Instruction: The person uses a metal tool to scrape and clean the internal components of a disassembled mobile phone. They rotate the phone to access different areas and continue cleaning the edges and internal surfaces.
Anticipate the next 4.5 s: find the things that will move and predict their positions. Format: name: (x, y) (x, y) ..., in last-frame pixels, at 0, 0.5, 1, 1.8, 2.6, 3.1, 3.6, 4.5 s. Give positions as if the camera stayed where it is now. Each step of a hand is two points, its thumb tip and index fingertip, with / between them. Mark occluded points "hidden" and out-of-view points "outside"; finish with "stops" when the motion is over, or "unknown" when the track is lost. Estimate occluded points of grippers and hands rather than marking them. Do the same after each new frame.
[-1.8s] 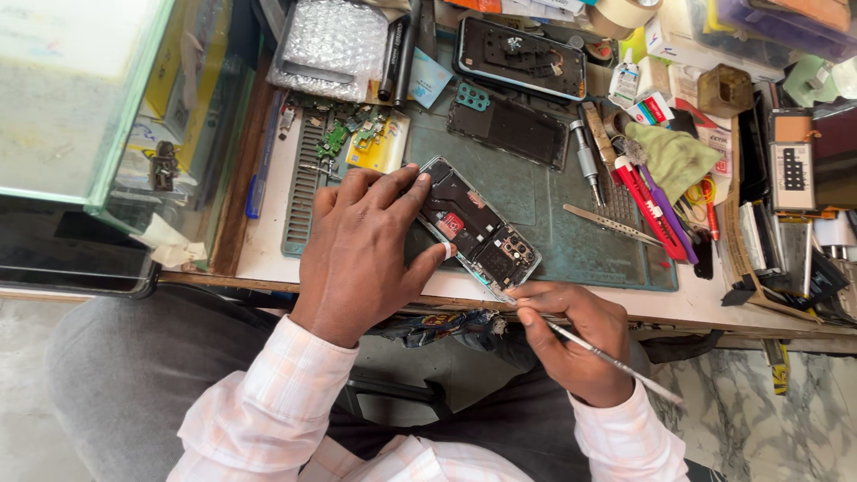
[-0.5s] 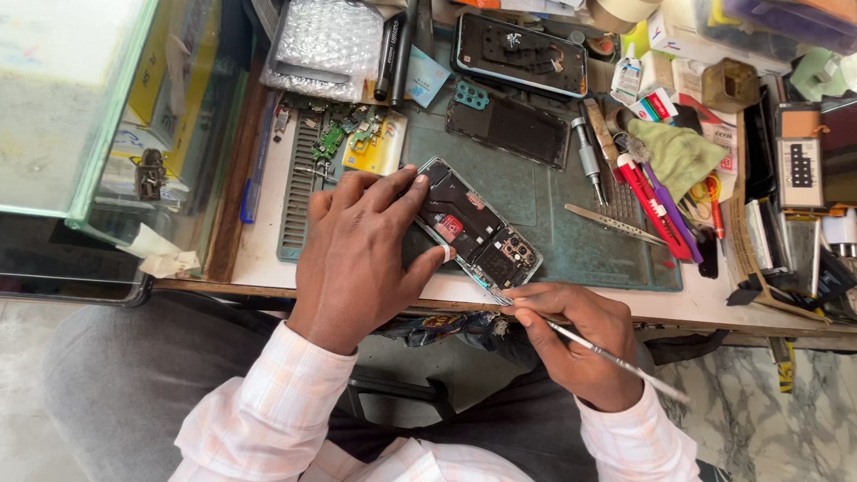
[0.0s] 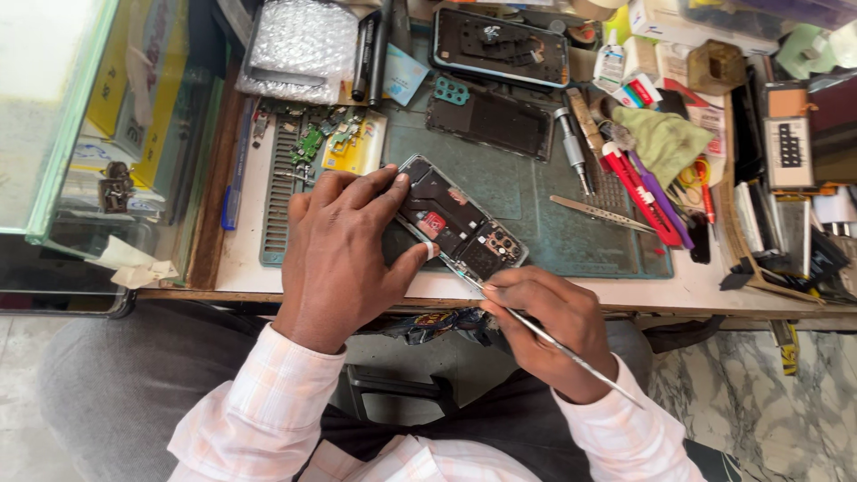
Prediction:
thin metal scraping tool: (549, 339) (569, 336) (558, 338) (564, 333) (568, 321) (555, 326) (551, 313) (548, 309)
right hand: (488, 305)/(502, 297) (501, 302)/(508, 295) (487, 303)/(505, 295) (487, 303)/(501, 293) (496, 298)/(503, 287) (483, 304)/(497, 292) (478, 292)/(494, 284) (475, 287)/(492, 278)

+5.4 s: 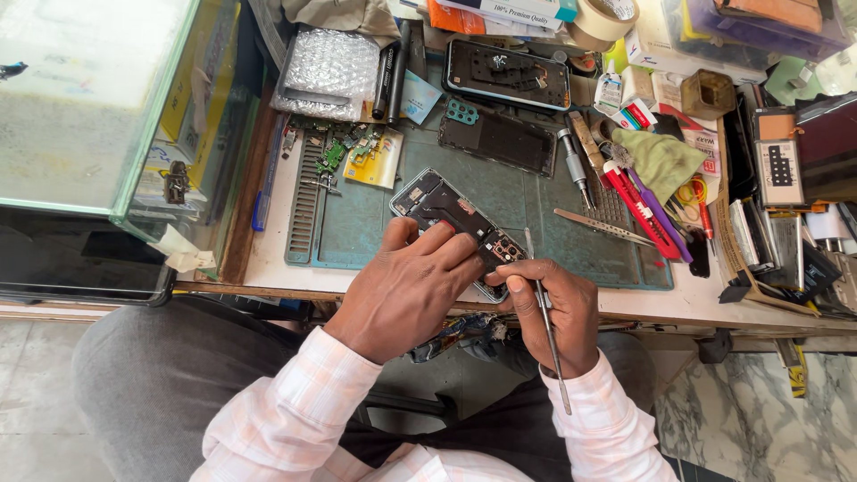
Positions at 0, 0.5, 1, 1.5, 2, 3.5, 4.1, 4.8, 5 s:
thin metal scraping tool: (550, 332) (566, 314) (592, 305) (598, 304) (605, 303) (581, 318) (569, 327) (545, 310) (563, 288)
left hand: (458, 284)/(475, 271) (446, 300)/(461, 291) (448, 355)/(458, 348) (414, 248)/(413, 204) (427, 260)/(416, 191) stops
right hand: (510, 277)/(503, 268) (528, 273)/(515, 264) (559, 267)/(547, 246) (544, 284)/(534, 263) (518, 293)/(520, 281) (502, 292)/(507, 281) (494, 293)/(505, 284) (482, 275)/(491, 267) (491, 269)/(497, 257)

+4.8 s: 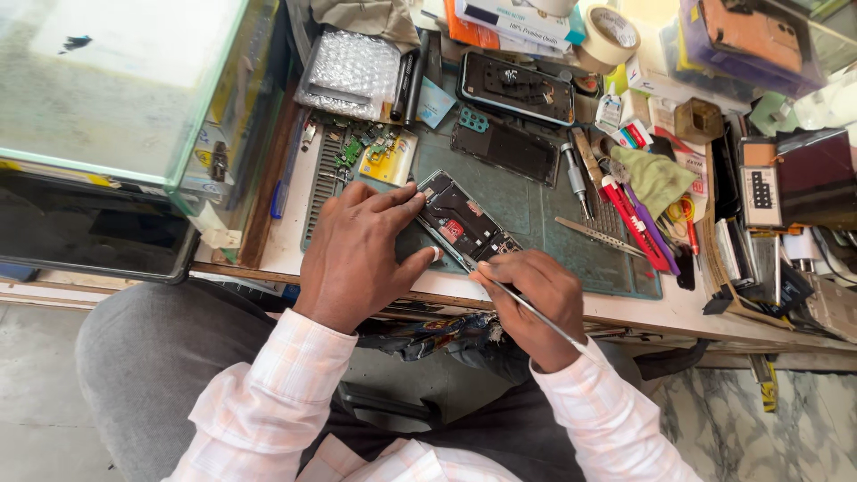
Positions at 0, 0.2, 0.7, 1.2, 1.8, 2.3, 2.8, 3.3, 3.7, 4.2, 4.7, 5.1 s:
thin metal scraping tool: (540, 315) (558, 294) (567, 303) (559, 296) (557, 282) (576, 285) (571, 301) (556, 306) (543, 317) (535, 309) (559, 299) (557, 302)
left hand: (430, 256)/(419, 194) (433, 256)/(421, 194) (434, 258)/(422, 193) (431, 256)/(419, 194) (430, 255)/(418, 193) (433, 257)/(421, 194) (433, 261)/(421, 196) (432, 259)/(419, 196) (430, 256)/(418, 196) (433, 255)/(420, 193) (462, 274)/(471, 259) (456, 262)/(465, 260)
right hand: (480, 278)/(490, 270) (489, 273)/(496, 261) (492, 285)/(503, 277) (484, 280)/(499, 272) (477, 275)/(491, 266) (514, 284)/(517, 274) (509, 290)/(523, 289) (495, 287)/(511, 285) (488, 287)/(505, 288) (489, 283)/(501, 277) (508, 271)/(517, 265) (507, 273)/(514, 265)

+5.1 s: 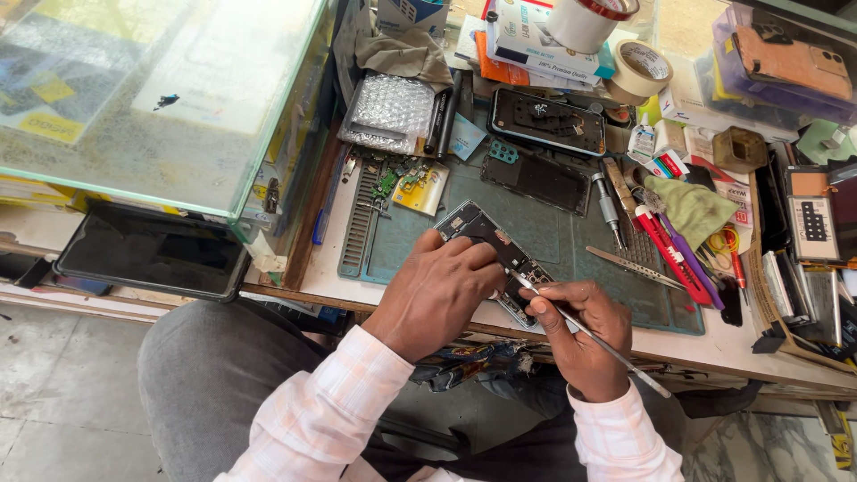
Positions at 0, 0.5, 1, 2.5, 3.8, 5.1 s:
thin metal scraping tool: (589, 333) (586, 335) (584, 336) (589, 345) (568, 337) (582, 329)
left hand: (484, 289)/(494, 288) (489, 288)/(489, 278) (473, 275)/(481, 267) (455, 280)/(453, 238) (452, 281)/(444, 215) (452, 282)/(444, 217)
right hand: (536, 302)/(545, 294) (532, 304)/(542, 296) (530, 306)/(541, 298) (530, 320)/(538, 313) (514, 312)/(528, 309) (516, 306)/(527, 299)

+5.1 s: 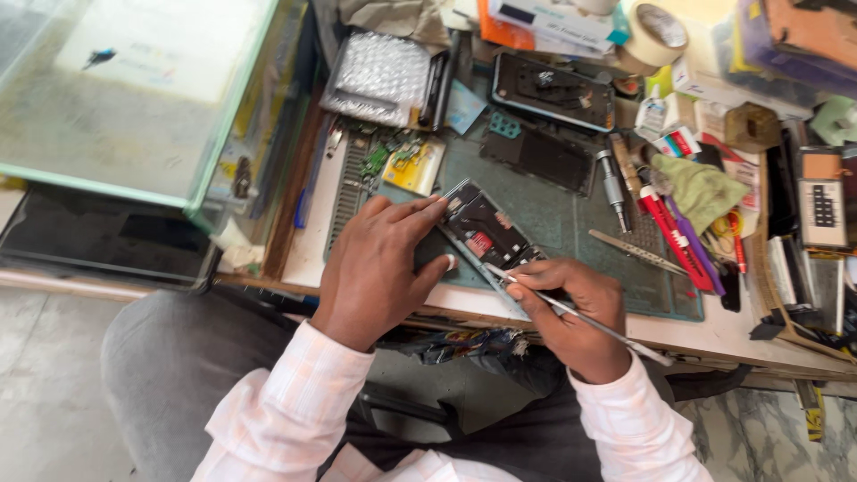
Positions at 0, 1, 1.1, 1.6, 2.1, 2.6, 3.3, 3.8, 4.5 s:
left hand: (446, 265)/(439, 196) (447, 263)/(441, 195) (446, 265)/(440, 197) (445, 264)/(440, 198) (445, 263)/(439, 197) (446, 265)/(439, 197) (447, 263)/(439, 197) (472, 270)/(486, 257) (445, 259)/(457, 255)

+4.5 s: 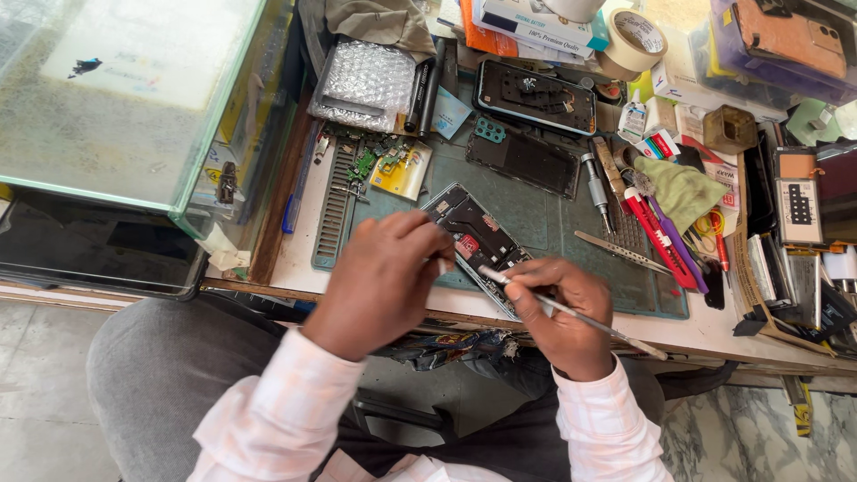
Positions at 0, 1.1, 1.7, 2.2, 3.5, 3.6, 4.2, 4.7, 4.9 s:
thin metal scraping tool: (572, 313) (570, 317) (570, 316) (558, 311) (566, 328) (551, 322) (541, 313) (546, 300) (525, 292)
left hand: (435, 262)/(446, 258) (421, 268)/(420, 249) (425, 265)/(422, 247) (425, 262)/(422, 244) (427, 266)/(422, 248) (427, 264)/(424, 243) (429, 269)/(429, 189) stops
right hand: (511, 288)/(521, 283) (501, 289)/(514, 290) (500, 288)/(515, 292) (496, 286)/(510, 285) (495, 292)/(513, 292) (491, 289)/(505, 287) (481, 280)/(497, 277) (479, 273)/(490, 269) (470, 264)/(481, 257)

